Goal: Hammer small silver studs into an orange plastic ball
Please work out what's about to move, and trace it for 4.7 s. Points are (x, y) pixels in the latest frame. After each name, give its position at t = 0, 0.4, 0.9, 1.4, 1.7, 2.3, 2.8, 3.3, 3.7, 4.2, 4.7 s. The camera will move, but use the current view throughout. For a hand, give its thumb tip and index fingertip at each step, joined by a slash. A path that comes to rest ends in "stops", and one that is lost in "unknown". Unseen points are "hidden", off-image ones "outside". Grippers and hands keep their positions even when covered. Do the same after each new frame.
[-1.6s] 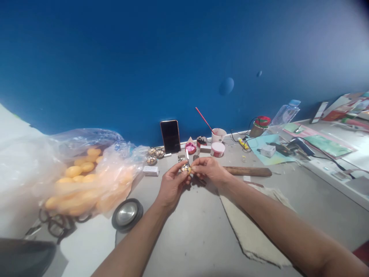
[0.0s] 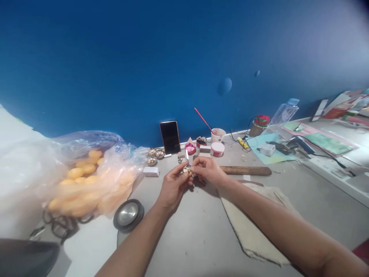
orange plastic ball with silver studs: (187, 171) (188, 173) (184, 170) (180, 171) (182, 173) stops
left hand: (191, 172)/(188, 163) (188, 171)/(188, 165) (190, 173)/(184, 163) (188, 174)/(182, 165) (191, 177)/(186, 167) (191, 177)/(187, 168) (192, 179)/(190, 170) (190, 178)/(188, 167) (191, 177)/(187, 167) (193, 177)/(189, 169) (195, 180)/(190, 171)
right hand: (189, 168)/(194, 169) (188, 171)/(193, 173) (205, 174)/(203, 168) unknown

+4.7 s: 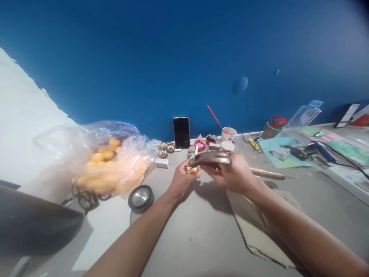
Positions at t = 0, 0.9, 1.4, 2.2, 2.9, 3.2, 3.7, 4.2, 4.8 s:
orange plastic ball with silver studs: (192, 168) (191, 172) (190, 168) (189, 168) (191, 169) (193, 171) (194, 171) (191, 169) (184, 170)
claw hammer with wooden handle: (240, 167) (240, 170) (240, 168) (244, 164) (239, 168) (243, 168) (249, 164) (247, 165) (243, 173)
left hand: (203, 174)/(198, 165) (202, 174)/(198, 166) (201, 173)/(196, 166) (202, 171)/(195, 164) (205, 173)/(197, 168) (204, 177)/(198, 169) (204, 178)/(198, 170) (197, 167)/(191, 169) (181, 154)/(186, 167)
right hand: (204, 166)/(199, 161) (203, 166)/(200, 162) (203, 166)/(199, 162) (208, 154)/(204, 147) (203, 164)/(201, 159) (204, 163)/(201, 159) (211, 156)/(210, 153) (214, 171)/(210, 165) (211, 156)/(213, 161)

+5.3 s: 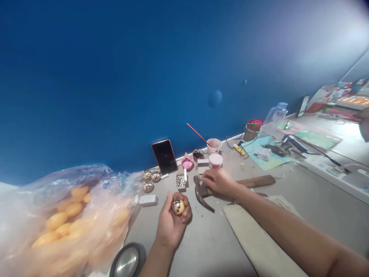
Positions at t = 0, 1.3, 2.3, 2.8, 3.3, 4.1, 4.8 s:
orange plastic ball with silver studs: (178, 206) (184, 208) (186, 207) (187, 208) (186, 208) (187, 207) (182, 201)
left hand: (174, 191)/(181, 201) (189, 196)/(188, 186) (197, 202)/(197, 202) (198, 203)/(199, 203) (197, 203)/(197, 202) (197, 203)/(198, 202) (181, 196)/(182, 190)
right hand: (203, 179)/(205, 183) (203, 181)/(205, 185) (191, 178)/(192, 181) (186, 179)/(186, 182) (182, 181)/(185, 182) (183, 178)/(184, 179) (202, 182)/(205, 186)

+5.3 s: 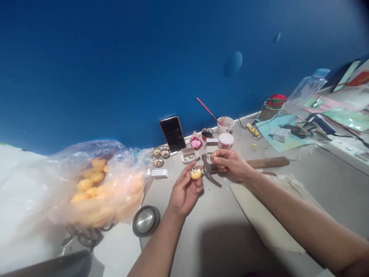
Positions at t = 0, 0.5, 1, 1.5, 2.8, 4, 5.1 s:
orange plastic ball with silver studs: (196, 172) (197, 171) (196, 173) (198, 173) (199, 173) (200, 173) (203, 175)
small silver stud: (211, 158) (210, 166) (210, 167) (210, 168) (205, 171) stops
left hand: (192, 172)/(194, 163) (196, 174)/(195, 165) (201, 176)/(196, 166) (205, 179)/(199, 167) (204, 177)/(198, 167) (205, 177)/(199, 167) (208, 179)/(203, 167)
right hand: (213, 159)/(213, 160) (211, 166)/(210, 165) (211, 167)/(210, 167) (211, 167)/(210, 168) (205, 172)/(206, 173) (205, 174)/(206, 174) (207, 177)/(209, 175)

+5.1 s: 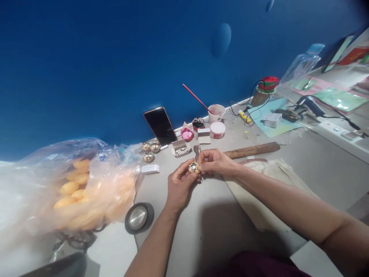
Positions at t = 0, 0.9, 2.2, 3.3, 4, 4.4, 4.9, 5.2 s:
orange plastic ball with silver studs: (194, 167) (191, 167) (183, 165) (183, 167) stops
claw hammer with wooden handle: (238, 153) (238, 153) (239, 157) (230, 163) stops
left hand: (199, 171)/(194, 159) (197, 170)/(192, 159) (187, 169)/(183, 159) (189, 174)/(186, 162) (191, 173)/(186, 163) (190, 173)/(187, 161) (190, 173)/(189, 163) (190, 173)/(190, 160)
right hand: (197, 169)/(200, 167) (194, 169)/(198, 168) (205, 156)/(207, 152) (205, 166)/(202, 161) (206, 164)/(204, 160) stops

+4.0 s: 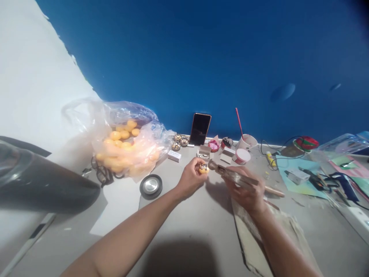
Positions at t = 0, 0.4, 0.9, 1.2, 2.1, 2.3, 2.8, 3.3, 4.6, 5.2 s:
claw hammer with wooden handle: (251, 184) (251, 184) (252, 184) (251, 184) (252, 182) (254, 182) (255, 182) (251, 183) (256, 184) (267, 177)
right hand: (226, 175)/(225, 171) (224, 176)/(223, 172) (225, 175)/(225, 171) (224, 174)/(225, 171) (224, 173)/(225, 173) (224, 173)/(226, 171) (226, 172)/(228, 171) (223, 175)/(225, 170) (225, 173)/(226, 170) (233, 172)/(229, 167)

